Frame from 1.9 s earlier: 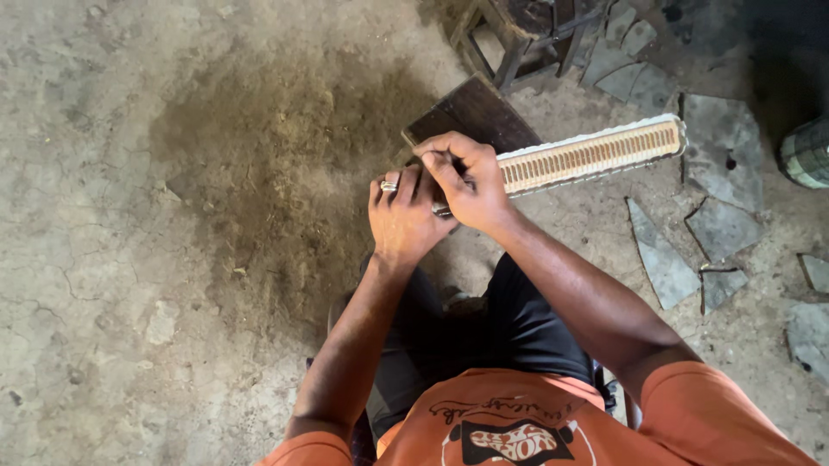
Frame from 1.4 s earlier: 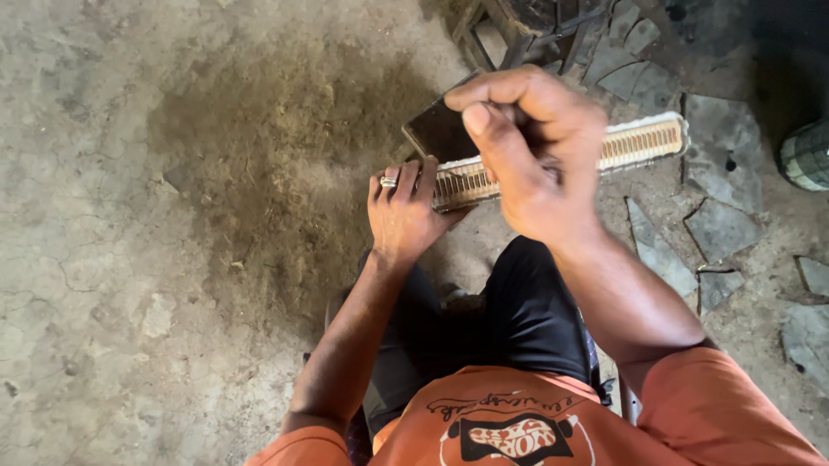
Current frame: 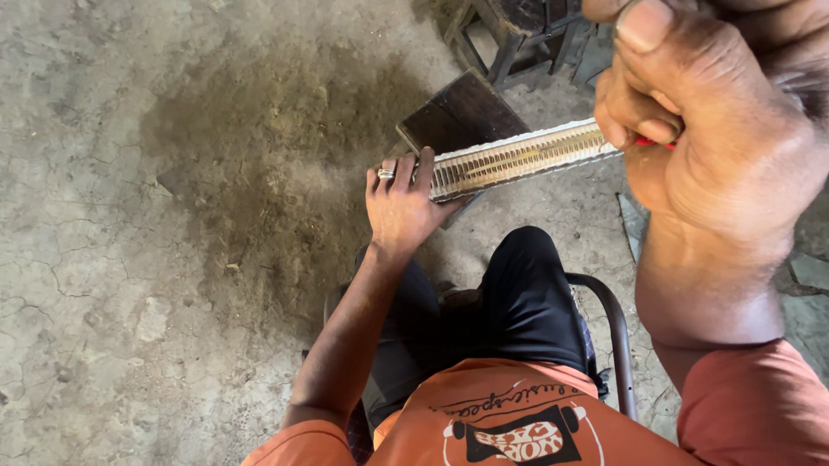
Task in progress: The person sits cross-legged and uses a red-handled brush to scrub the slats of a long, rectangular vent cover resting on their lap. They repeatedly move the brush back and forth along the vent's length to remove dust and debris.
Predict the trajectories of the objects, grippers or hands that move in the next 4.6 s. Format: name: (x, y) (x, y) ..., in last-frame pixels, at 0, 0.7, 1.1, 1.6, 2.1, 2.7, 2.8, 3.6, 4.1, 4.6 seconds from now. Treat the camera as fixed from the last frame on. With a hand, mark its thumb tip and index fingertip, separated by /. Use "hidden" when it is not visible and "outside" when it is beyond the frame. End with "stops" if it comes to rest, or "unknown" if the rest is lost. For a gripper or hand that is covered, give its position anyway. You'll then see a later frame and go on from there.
long slatted metal vent cover: (541, 153) (543, 152) (544, 152) (547, 149) (541, 148) (541, 155) (541, 162) (543, 157) (562, 149) (544, 157)
long thin red-handled brush: (583, 150) (585, 151) (587, 150) (478, 147) (473, 149) (453, 171) (460, 174) (460, 167) (491, 151) (472, 158)
left hand: (468, 197)/(429, 151) (466, 197)/(429, 152) (463, 199)/(429, 151) (461, 191)/(430, 151) (455, 188)/(429, 150) (454, 183)/(438, 164) (452, 184)/(437, 163) (453, 179)/(438, 164) (464, 194)/(435, 153) (459, 188)/(436, 156)
right hand: (655, 29)/(622, 43) (660, 34)/(629, 44) (654, 10)/(624, 39) (444, 126)/(437, 125) (438, 132)/(430, 126) (431, 159)/(424, 155) (432, 157)/(425, 154) (433, 155)/(425, 152) (451, 141)/(443, 134) (439, 141)/(433, 134)

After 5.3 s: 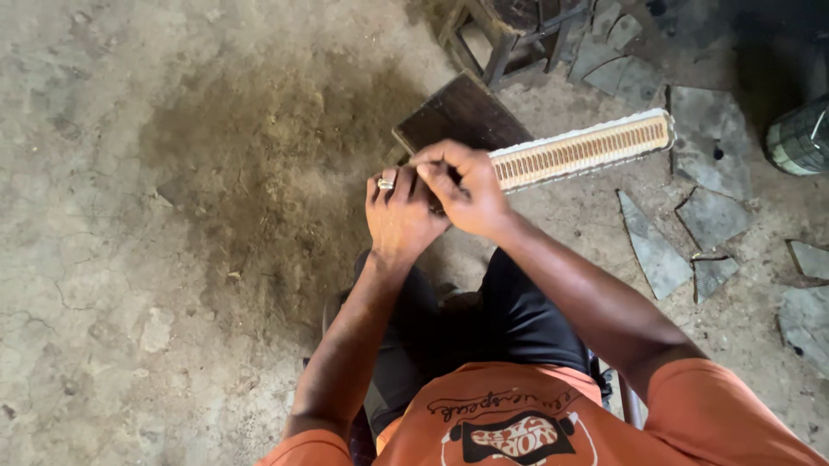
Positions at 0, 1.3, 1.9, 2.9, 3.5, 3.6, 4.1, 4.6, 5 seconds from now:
long slatted metal vent cover: (534, 160) (475, 172) (533, 159) stops
long thin red-handled brush: (452, 175) (529, 133) (449, 174) (579, 123) (568, 137) (566, 137) (545, 139) hidden hidden
left hand: (450, 192)/(434, 171) (460, 205)/(424, 155) (445, 186)/(430, 171) (465, 201)/(426, 158) (466, 205)/(426, 162) (465, 206)/(426, 162) (465, 205)/(426, 161) (458, 199)/(425, 160) (452, 200)/(423, 162)
right hand: (428, 166)/(422, 162) (477, 127)/(468, 126) (419, 169)/(413, 162) (725, 42)/(683, 58) (715, 21)/(661, 76) (708, 18)/(660, 72) (664, 40)/(627, 42) (459, 141)/(447, 132) (449, 146)/(438, 137)

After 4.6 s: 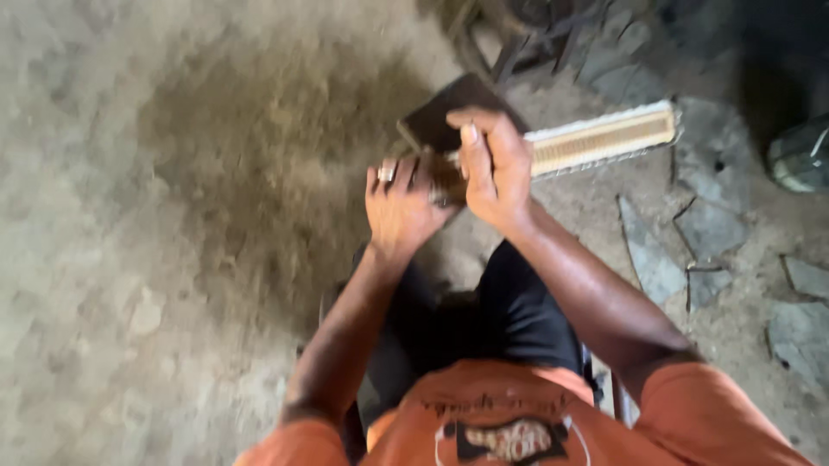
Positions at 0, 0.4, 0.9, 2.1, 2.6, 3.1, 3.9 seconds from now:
left hand: (460, 188)/(427, 148) (455, 190)/(425, 150) (451, 185)/(427, 148) (445, 177)/(429, 152) (458, 193)/(425, 148) (452, 183)/(426, 146) (449, 179)/(428, 146)
right hand: (463, 128)/(451, 118) (454, 133)/(443, 123) (442, 132)/(433, 126) (437, 143)/(429, 137) (450, 116)/(441, 110) (445, 122)/(434, 113) (443, 132)/(434, 124)

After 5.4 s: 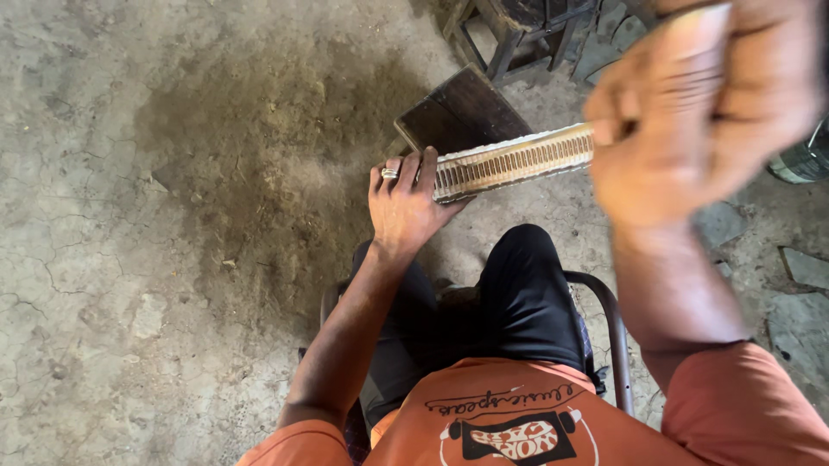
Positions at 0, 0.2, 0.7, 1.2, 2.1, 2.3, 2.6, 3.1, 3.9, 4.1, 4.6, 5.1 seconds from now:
long slatted metal vent cover: (539, 155) (511, 157) (543, 148) (551, 147) (533, 152) (539, 143) (482, 159) (543, 155) (552, 143) (549, 159) (541, 134) (495, 155)
long thin red-handled brush: (567, 138) (586, 123) hidden hidden hidden hidden hidden hidden hidden hidden hidden hidden
left hand: (471, 195)/(432, 151) (470, 194)/(429, 149) (462, 192)/(427, 149) (465, 191)/(430, 147) (454, 190)/(427, 153) (456, 184)/(427, 147) (460, 192)/(426, 146) (469, 193)/(434, 153) (462, 193)/(429, 151) (464, 187)/(441, 156) (456, 187)/(426, 144) (463, 190)/(427, 141)
right hand: (686, 47)/(654, 45) (546, 81)/(529, 67) (467, 118)/(458, 110) (474, 117)/(463, 112) (441, 137)/(432, 131) (442, 130)/(433, 125) (486, 106)/(474, 100) (457, 141)/(443, 137) (459, 120)/(449, 121) (443, 134)/(433, 132) (433, 103)/(423, 102) (480, 86)/(467, 94)

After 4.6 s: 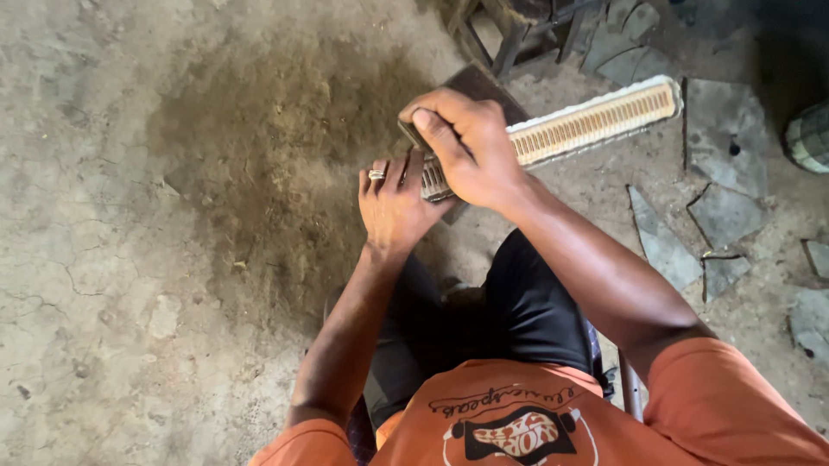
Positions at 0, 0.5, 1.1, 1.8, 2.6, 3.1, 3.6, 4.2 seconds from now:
long slatted metal vent cover: (538, 140) (491, 162) (541, 151) (532, 156) (543, 164) (566, 152) (540, 159) (549, 160)
left hand: (453, 194)/(421, 152) (460, 197)/(421, 149) (461, 198)/(429, 155) (455, 197)/(424, 164) (464, 193)/(434, 161) (467, 202)/(428, 156) (453, 189)/(431, 166) (463, 200)/(429, 155)
right hand: (422, 115)/(412, 114) (465, 99)/(453, 107) (431, 122)/(424, 121) (416, 134)/(411, 134) (427, 136)/(423, 136) (439, 110)/(434, 113) (433, 155)/(428, 145) (440, 121)/(436, 118)

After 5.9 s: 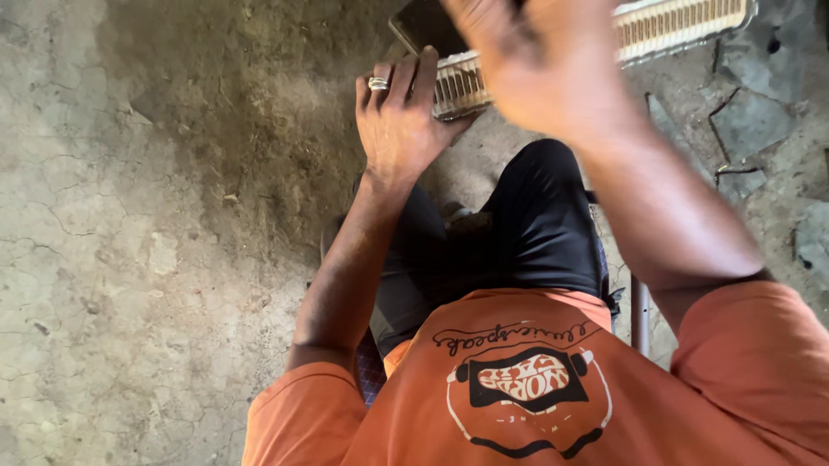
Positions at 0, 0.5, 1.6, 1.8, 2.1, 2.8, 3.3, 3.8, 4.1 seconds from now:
long slatted metal vent cover: (622, 36) (576, 27) (529, 57) (571, 41) (572, 50) (578, 45) stops
long thin red-handled brush: hidden hidden (517, 59) (611, 20) outside (653, 20) (668, 18) (679, 21) (682, 20)
left hand: (477, 109)/(428, 51) (451, 89)/(417, 50) (469, 108)/(420, 47) (474, 108)/(423, 47) stops
right hand: (441, 1)/(437, 8) (430, 34)/(420, 22) outside outside outside outside outside outside outside

